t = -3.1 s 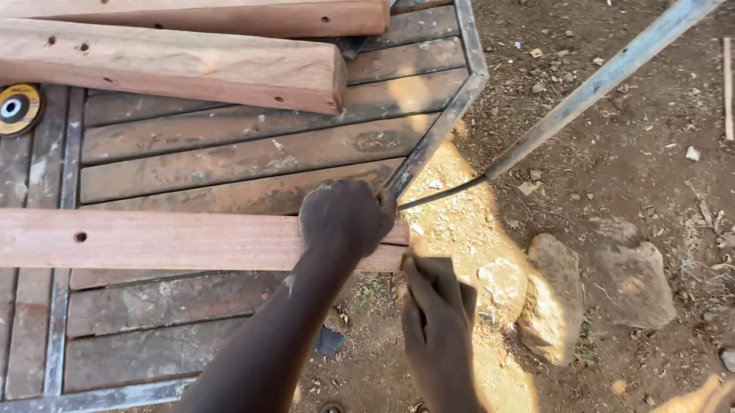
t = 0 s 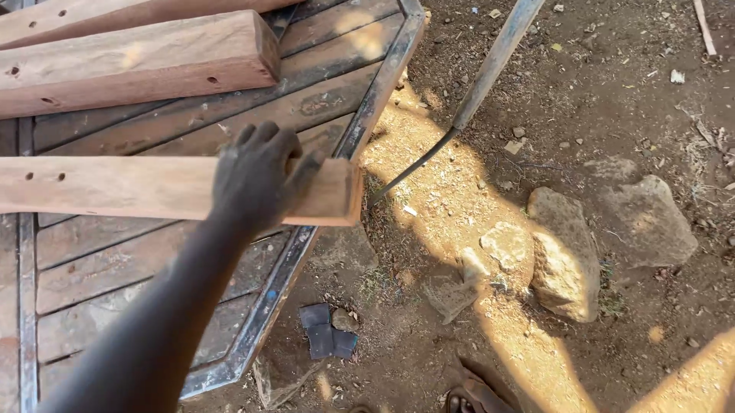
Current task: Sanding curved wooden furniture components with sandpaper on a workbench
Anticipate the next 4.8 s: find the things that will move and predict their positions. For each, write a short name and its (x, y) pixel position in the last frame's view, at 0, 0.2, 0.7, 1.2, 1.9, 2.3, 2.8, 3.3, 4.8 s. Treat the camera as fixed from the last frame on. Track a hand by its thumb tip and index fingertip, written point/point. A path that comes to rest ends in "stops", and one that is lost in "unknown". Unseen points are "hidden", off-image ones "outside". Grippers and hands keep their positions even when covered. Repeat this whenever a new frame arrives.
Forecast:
curved wooden furniture leg: (155, 188) (157, 189) (146, 187) (145, 186) (136, 191) (147, 184) (141, 186) (150, 183) (147, 180)
folded dark sandpaper: (482, 381) (447, 308) (375, 222) (379, 206) (363, 225) (386, 199) (379, 222) (383, 195) (379, 183)
left hand: (328, 156)/(301, 164) (318, 131)/(298, 168) (310, 128)/(294, 161) (309, 131)/(294, 158) (312, 131)/(296, 157) (318, 126)/(297, 156) (311, 123)/(295, 153) (309, 124)/(294, 151) (307, 119)/(294, 145)
right hand: (464, 381)/(457, 354) (430, 322)/(432, 289) (341, 243)/(340, 209) (340, 231)/(343, 197) (337, 238)/(336, 205) (345, 216)/(346, 183) (343, 239)/(345, 205) (342, 212)/(345, 181) (341, 203)/(338, 167)

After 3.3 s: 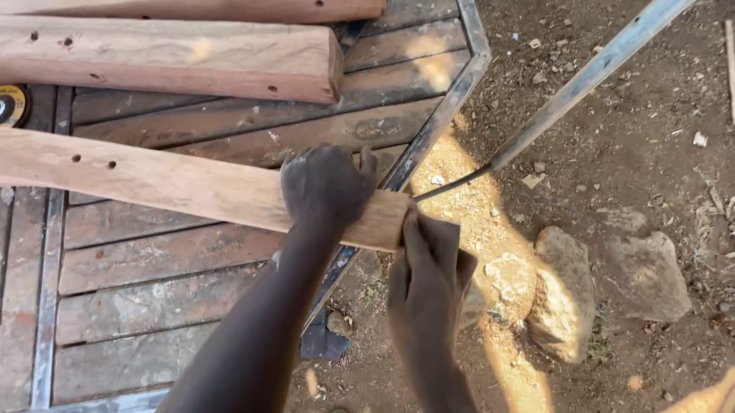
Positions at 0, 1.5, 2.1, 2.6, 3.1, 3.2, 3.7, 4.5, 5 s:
curved wooden furniture leg: (201, 187) (200, 184) (201, 182) (199, 176) (193, 178) (195, 178) (202, 177) (181, 168) (165, 168)
folded dark sandpaper: (441, 242) (440, 230) (439, 230) (433, 249) (431, 230) (441, 206) (423, 214) (377, 149) (369, 135)
left hand: (367, 149)/(343, 170) (366, 144)/(344, 165) (365, 141)/(346, 163) (361, 128)/(346, 154) (365, 137)/(351, 160) (364, 138)/(350, 160) (363, 128)/(347, 154) (379, 144)/(372, 147) (351, 121)/(358, 119)
right hand: (399, 252)/(403, 220) (399, 243)/(400, 206) (399, 246)/(400, 210) (408, 260)/(413, 218) (397, 238)/(402, 208) (399, 210)/(405, 180) (437, 217)/(425, 201) (361, 180)/(385, 122) (381, 146)/(387, 116)

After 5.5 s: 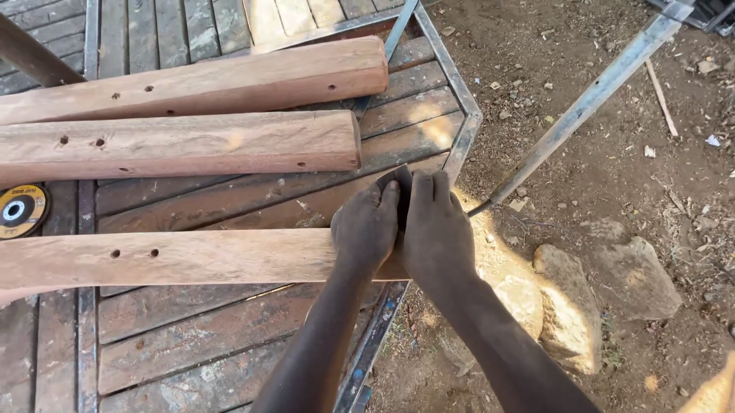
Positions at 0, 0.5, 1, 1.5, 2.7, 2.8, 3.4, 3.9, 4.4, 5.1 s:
curved wooden furniture leg: (227, 256) (241, 255) (254, 253) (245, 252) (248, 255) (249, 252) (248, 249) (252, 251) (241, 256) (245, 254)
folded dark sandpaper: (399, 193) (472, 241) (470, 262) (454, 252) (452, 221) (457, 218) (454, 200) (464, 231) (453, 234) (457, 228)
left hand: (388, 181)/(392, 183) (430, 204)/(407, 217) (416, 205)/(396, 224) (410, 202)/(398, 223) (401, 207)/(392, 209) (401, 207)/(391, 209) (399, 210)/(391, 218) (399, 206)/(396, 213) (397, 206)/(392, 208) (397, 216)/(391, 218)
right hand: (412, 225)/(414, 180) (472, 239)/(472, 229) (467, 266)/(457, 250) (453, 258)/(441, 243) (447, 225)/(434, 210) (444, 231)/(432, 220) (444, 220)/(431, 217) (451, 237)/(444, 246) (452, 245)/(436, 230) (446, 223)/(436, 233)

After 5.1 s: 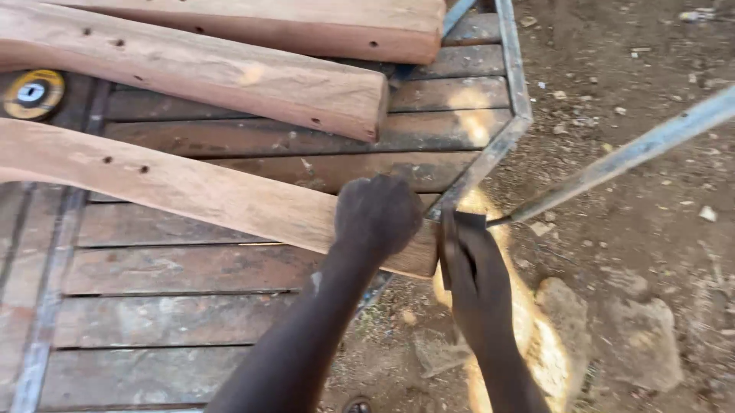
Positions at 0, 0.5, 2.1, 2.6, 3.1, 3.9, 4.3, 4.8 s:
curved wooden furniture leg: (227, 197) (224, 200) (245, 197) (241, 206) (223, 213) (213, 223) (245, 248) (246, 224)
folded dark sandpaper: (459, 237) (453, 249) hidden outside (481, 412) (434, 258) (516, 242) (515, 219)
left hand: (400, 205)/(395, 205) (403, 203)/(395, 201) (432, 198)/(414, 201) (401, 294)/(415, 218) (395, 318)/(410, 247) (210, 263)/(186, 191) (258, 295)/(229, 230) (284, 263)/(265, 186)
right hand: (449, 229)/(435, 236) (445, 251)/(437, 251) unknown

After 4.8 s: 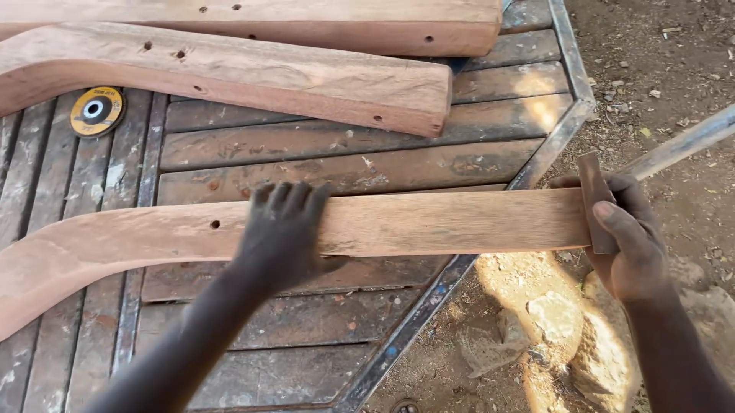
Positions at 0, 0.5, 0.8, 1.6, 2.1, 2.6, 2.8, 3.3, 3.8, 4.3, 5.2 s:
curved wooden furniture leg: (316, 226) (331, 238) (310, 247) (342, 287) (332, 269) (338, 273) (340, 257) (346, 260) (373, 271) (387, 274) (368, 268)
folded dark sandpaper: (596, 203) (647, 188) (667, 183) (601, 231) (557, 223) (660, 79) (641, 111) (622, 174) (608, 202) (632, 277) (614, 273)
left hand: (352, 264)/(328, 187) (389, 280)/(394, 186) (380, 283)/(390, 231) (531, 297)/(563, 265) (479, 300)/(468, 226) (509, 290)/(477, 220) (512, 253)/(471, 227) (563, 332)/(524, 231) (584, 251)/(511, 245) (557, 243)/(500, 260) (526, 243)/(504, 251)
right hand: (602, 212)/(599, 190) (654, 189)/(639, 177) (686, 202)/(653, 171) (584, 241)/(576, 204) (547, 258)/(559, 197) (672, 129)/(630, 81) (642, 144)/(619, 166) (616, 195)/(633, 147) (589, 225)/(624, 192) (634, 286)/(606, 261) (620, 285)/(596, 288)

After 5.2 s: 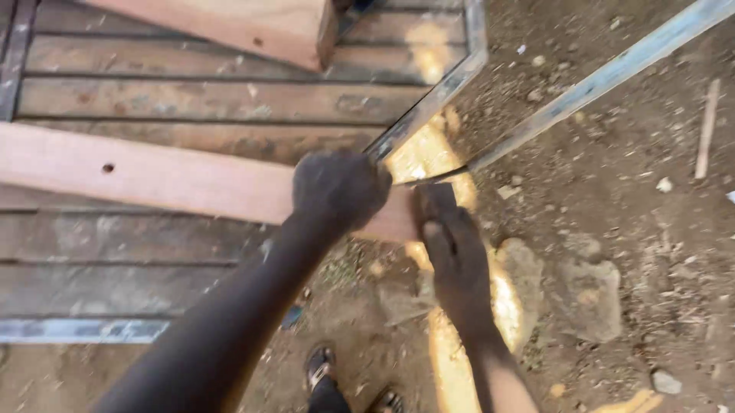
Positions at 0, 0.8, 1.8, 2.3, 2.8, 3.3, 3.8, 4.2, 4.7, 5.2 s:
curved wooden furniture leg: (207, 185) (207, 190) (216, 182) (219, 186) (215, 184) (214, 187) (219, 187) (222, 187) (226, 189) (229, 196)
folded dark sandpaper: (434, 206) (444, 188) (447, 183) (447, 158) (446, 153) (446, 186) (452, 196) (446, 204) (447, 212) (450, 190)
left hand: (374, 178)/(361, 188) (374, 165)/(359, 174) (380, 165)/(361, 185) (384, 164)/(363, 180) (386, 171)/(361, 187) (385, 167)/(364, 184) (398, 162)/(361, 183) (389, 164)/(363, 183) (384, 171)/(362, 193) (386, 173)/(362, 193)
right hand: (431, 216)/(423, 222) (447, 192)/(442, 173) (445, 190)/(430, 193) (445, 170)/(433, 173) (437, 159)/(429, 151) (446, 195)/(436, 203) (452, 207)/(442, 226) (446, 217)/(440, 231) (446, 224)/(428, 234) (452, 196)/(436, 201)

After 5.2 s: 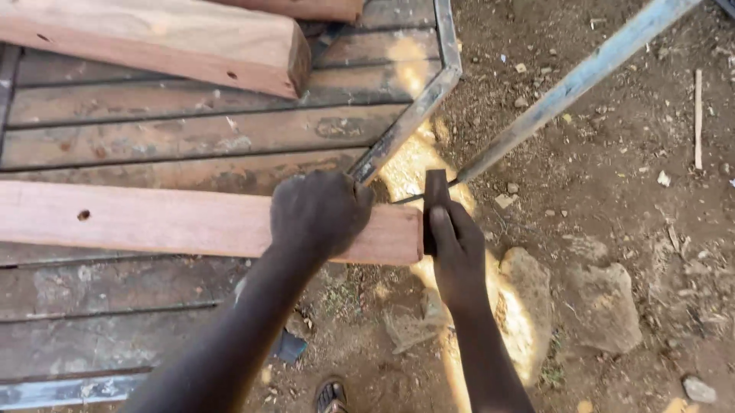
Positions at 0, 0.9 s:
right hand: (438, 207)/(422, 213) (426, 209)/(420, 189)

